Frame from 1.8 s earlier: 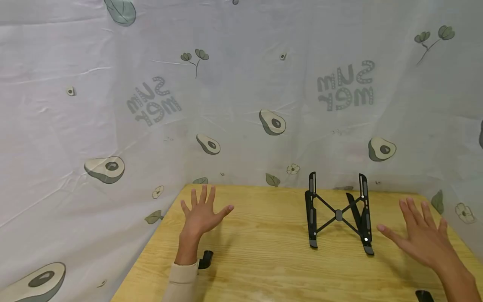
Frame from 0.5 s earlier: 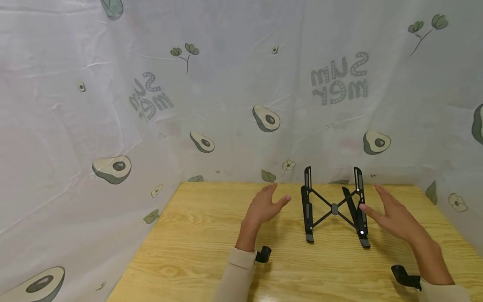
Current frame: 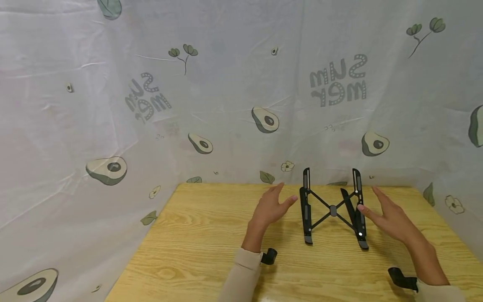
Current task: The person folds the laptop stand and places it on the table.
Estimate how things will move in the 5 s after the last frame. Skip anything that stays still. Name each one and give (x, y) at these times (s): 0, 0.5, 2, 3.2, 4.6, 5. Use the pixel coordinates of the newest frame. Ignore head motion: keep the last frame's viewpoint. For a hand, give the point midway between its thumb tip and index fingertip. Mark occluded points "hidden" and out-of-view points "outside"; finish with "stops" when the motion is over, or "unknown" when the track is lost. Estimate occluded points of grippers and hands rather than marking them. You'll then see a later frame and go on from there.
left hand: (283, 190) (292, 188) (300, 192) stops

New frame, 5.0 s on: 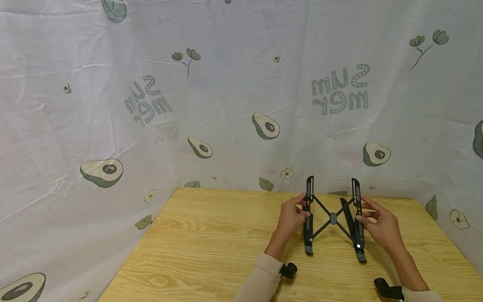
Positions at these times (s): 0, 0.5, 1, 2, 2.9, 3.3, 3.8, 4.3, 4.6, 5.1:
left hand: (301, 203) (303, 204) (303, 204) (308, 205) (310, 205) (312, 206) (313, 206) (315, 206) stops
right hand: (353, 207) (353, 207) (351, 207) (350, 207) (349, 207) (348, 208) (346, 208) stops

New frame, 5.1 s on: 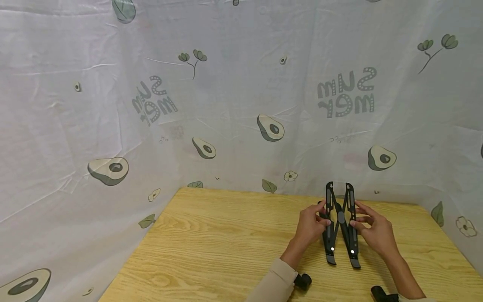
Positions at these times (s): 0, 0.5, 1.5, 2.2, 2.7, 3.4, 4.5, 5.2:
left hand: (321, 210) (324, 210) (327, 212) (326, 212) (327, 212) (325, 220) (327, 237) (327, 236)
right hand: (346, 211) (343, 212) (339, 212) (338, 212) (338, 212) (338, 209) (335, 192) (338, 192)

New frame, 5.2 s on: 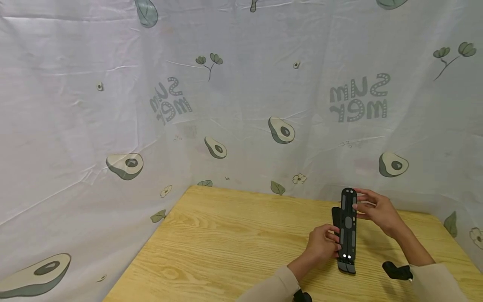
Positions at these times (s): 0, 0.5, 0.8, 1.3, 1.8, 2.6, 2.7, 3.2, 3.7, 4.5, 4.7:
left hand: (335, 239) (335, 239) (334, 238) (333, 237) (332, 237) (327, 233) (326, 233) (324, 232) stops
right hand: (347, 196) (351, 197) (352, 198) (355, 198) (357, 200) (359, 205) (359, 206) (358, 207) stops

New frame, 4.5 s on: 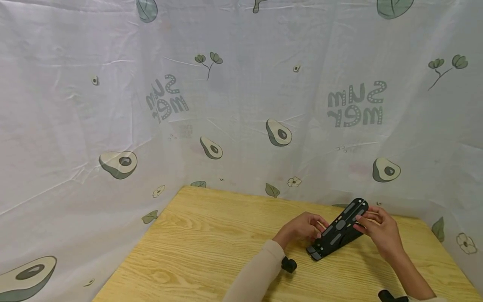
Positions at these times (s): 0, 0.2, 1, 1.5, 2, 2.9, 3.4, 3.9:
right hand: (353, 214) (354, 214) (353, 214) (355, 218) (357, 219) (359, 221) stops

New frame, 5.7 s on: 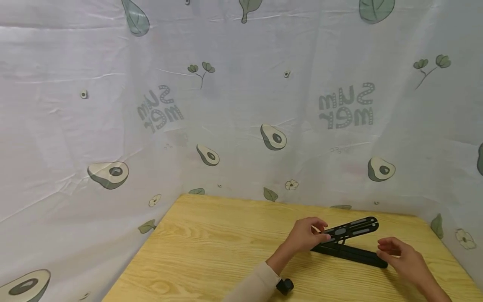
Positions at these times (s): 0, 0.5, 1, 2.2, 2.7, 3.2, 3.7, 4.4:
right hand: (369, 243) (364, 246) (363, 244) (362, 249) (362, 253) (363, 255) (364, 258) (365, 261)

